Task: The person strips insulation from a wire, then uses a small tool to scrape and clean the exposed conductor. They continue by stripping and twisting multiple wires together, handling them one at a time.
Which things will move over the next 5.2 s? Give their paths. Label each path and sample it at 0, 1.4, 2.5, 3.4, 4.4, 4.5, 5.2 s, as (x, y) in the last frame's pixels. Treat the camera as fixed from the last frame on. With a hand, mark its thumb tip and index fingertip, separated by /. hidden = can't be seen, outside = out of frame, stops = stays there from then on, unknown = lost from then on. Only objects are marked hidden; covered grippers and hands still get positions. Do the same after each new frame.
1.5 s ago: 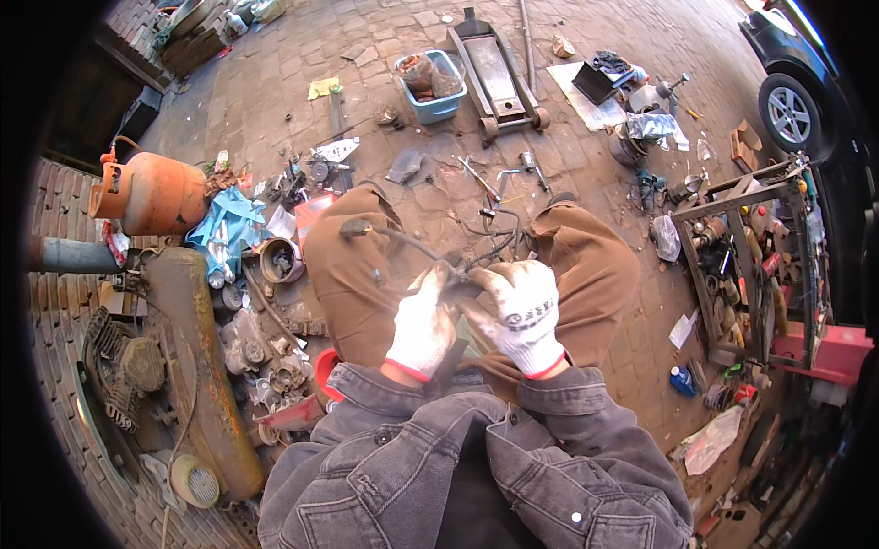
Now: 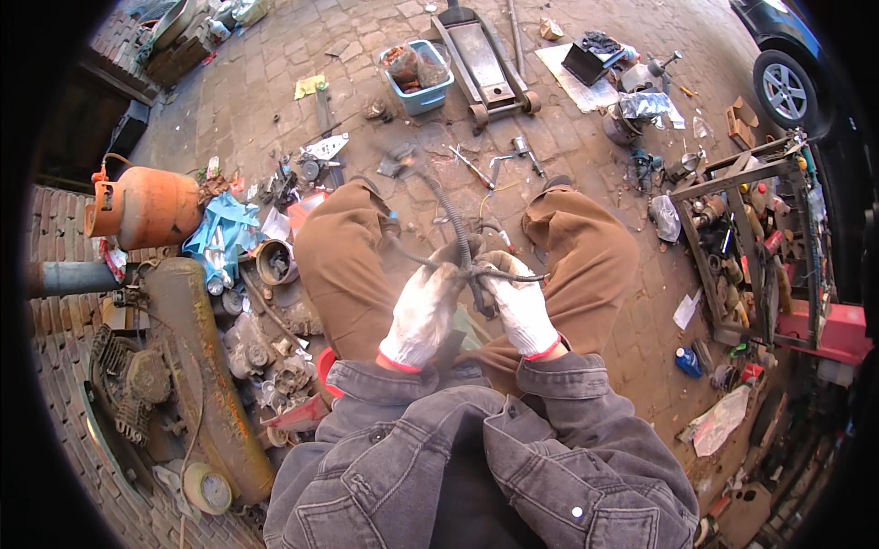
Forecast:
black branched wiring harness: (468, 269) (479, 265) (485, 249) (455, 262) (488, 277) (486, 274) (459, 257)
left hand: (445, 267)/(466, 249) (465, 286)/(465, 270) (414, 268)/(409, 244) (445, 262)/(461, 260) (480, 278)/(492, 271) (480, 276)/(491, 270) (452, 249)/(466, 244)
right hand: (477, 278)/(471, 268) (490, 282)/(475, 273) (510, 243)/(493, 239) (472, 286)/(468, 265) (480, 300)/(468, 291) (480, 302)/(467, 291) (476, 294)/(476, 269)

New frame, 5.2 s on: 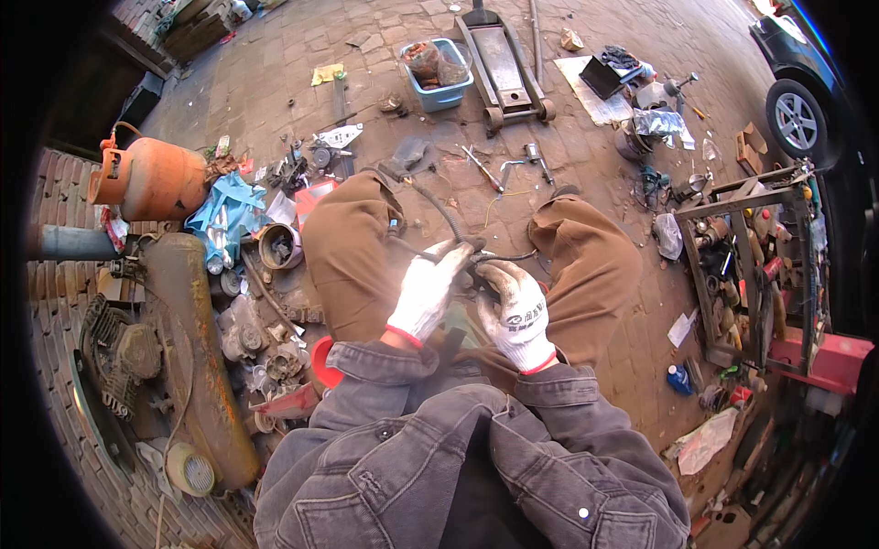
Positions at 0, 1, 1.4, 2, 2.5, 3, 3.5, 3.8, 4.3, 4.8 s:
black branched wiring harness: (470, 255) (481, 262) (497, 270) (466, 253) (503, 269) (463, 233) (459, 235) (456, 224) (491, 241) (498, 257)
left hand: (463, 246)/(477, 242) (477, 260)/(488, 254) (493, 268)/(503, 258) (450, 246)/(455, 233) (498, 269)/(504, 262) (446, 223)/(453, 216) (442, 223)/(450, 217) (433, 213)/(442, 208) (476, 235)/(480, 227) (488, 248)/(494, 245)
right hand: (483, 293)/(486, 267) (498, 289)/(494, 280) (541, 248)/(542, 243) (523, 264)/(517, 260) (556, 244)/(555, 240) (532, 303)/(534, 296) (583, 224)/(570, 217) (505, 295)/(504, 272) (491, 271)/(498, 245) (500, 296)/(506, 285)

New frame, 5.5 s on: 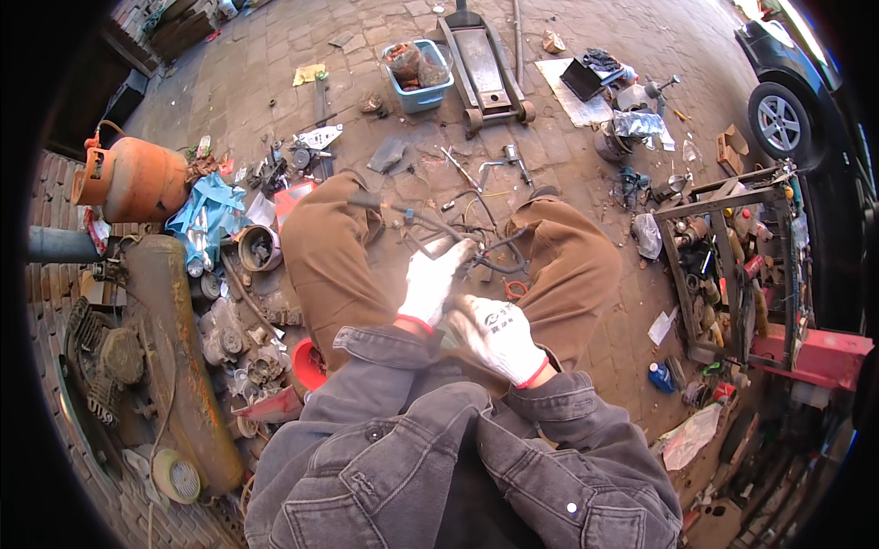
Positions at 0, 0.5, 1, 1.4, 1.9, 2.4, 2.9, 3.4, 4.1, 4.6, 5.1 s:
black branched wiring harness: (474, 248) (473, 254) (491, 254) (535, 256) (529, 267) (525, 293) (523, 321) (532, 301) (506, 284) (419, 231) (416, 234)
left hand: (464, 245)/(469, 243) (486, 282)/(487, 259) (522, 272)/(517, 231) (516, 280)/(517, 256) (498, 292)/(503, 268) (494, 322)/(507, 296) (485, 329)/(505, 306) (504, 319)/(522, 293) (473, 297)/(493, 266) (398, 218)/(422, 222) (405, 228)/(420, 236)
right hand: (456, 324)/(459, 310) (486, 274)/(476, 265) (527, 232)/(507, 230) (603, 222)/(582, 212) (602, 238)/(580, 240) (567, 249)/(562, 233) (555, 238)/(544, 225) (546, 204)/(537, 194) (485, 245)/(478, 228) (546, 267)/(537, 234) (480, 268)/(462, 258)

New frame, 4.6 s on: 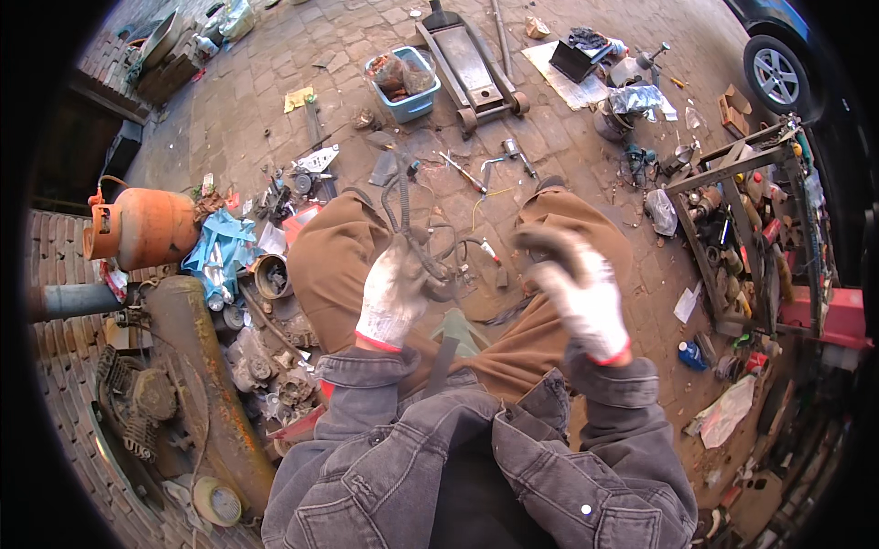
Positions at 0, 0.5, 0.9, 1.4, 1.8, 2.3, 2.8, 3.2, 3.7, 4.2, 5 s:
black branched wiring harness: (416, 247) (413, 251) (431, 252) (454, 250) (508, 287) (533, 285) (545, 319) (544, 321) (499, 273) (423, 249) (450, 255)
left hand: (393, 237)/(418, 237) (401, 246)/(417, 252) (414, 241)/(439, 244) (442, 245)/(452, 241) (501, 304)/(508, 296) (519, 317)/(516, 278) (504, 340)/(534, 317) (507, 342)/(533, 326) (486, 300)/(477, 284) (403, 240)/(418, 266) (440, 244)/(450, 241)
right hand: (543, 270)/(530, 237) (479, 277)/(462, 268) (483, 294)/(484, 268) (484, 330)/(482, 313) (593, 231)/(563, 231) (607, 209)/(614, 237) (586, 200)/(569, 206) (499, 186)/(489, 205) (511, 139)/(527, 92) (485, 267)/(487, 216) (460, 326)/(466, 300)

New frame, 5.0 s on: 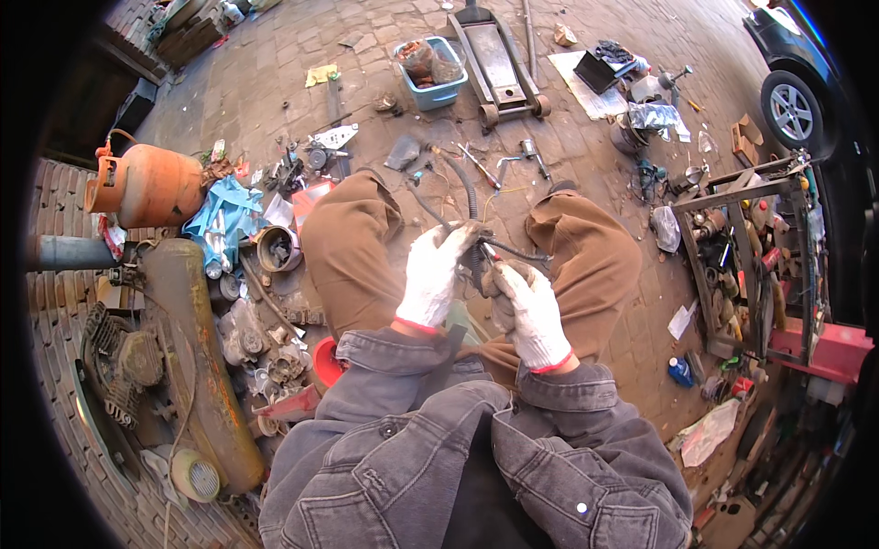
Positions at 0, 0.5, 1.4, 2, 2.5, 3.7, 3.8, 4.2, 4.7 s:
black branched wiring harness: (475, 240) (495, 250) (532, 299) (485, 265) (487, 267) (477, 278) (468, 278) (475, 275) (449, 264)
left hand: (466, 227)/(475, 227) (491, 241)/(502, 244) (492, 321)/(505, 293) (481, 280)/(494, 276) (482, 282)/(478, 290) (477, 292)/(487, 283) (471, 297)/(477, 284) (484, 291)/(474, 253) (441, 228)/(448, 229)
right hand: (478, 311)/(485, 286) (561, 253)/(543, 270) (632, 221)/(617, 223) (698, 203)/(648, 176) (527, 268)/(515, 246) (485, 275)/(481, 237) (478, 287)/(468, 256) (486, 283)/(480, 263) (473, 311)/(467, 293)

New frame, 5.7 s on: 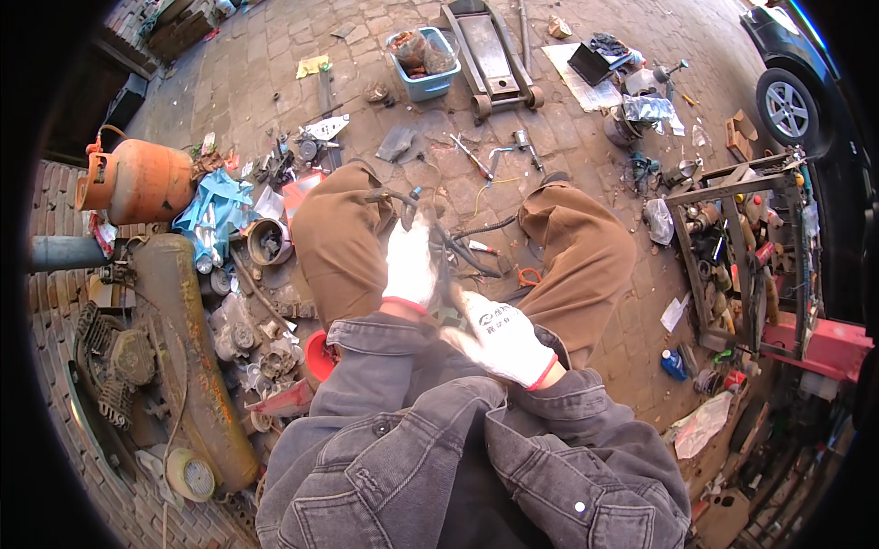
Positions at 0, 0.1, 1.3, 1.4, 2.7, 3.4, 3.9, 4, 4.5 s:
black branched wiring harness: (439, 236) (438, 236) (503, 251) (504, 251) (529, 226) (512, 249) (479, 262) (477, 261) (482, 285)
left hand: (431, 206)/(438, 212) (425, 205)/(436, 211) (451, 234)/(453, 226) (446, 228)/(447, 215) (526, 343)/(532, 328) (399, 235)/(442, 234) (338, 212)/(387, 210) (330, 205)/(379, 202) (409, 164)/(429, 157)
right hand: (448, 332)/(458, 287) (453, 335)/(467, 284) (510, 257)/(508, 236) (507, 262)/(503, 238) (550, 228)/(530, 221) (524, 245)/(492, 230) (475, 277)/(469, 250) (474, 281)/(467, 254) (495, 309)/(488, 276)

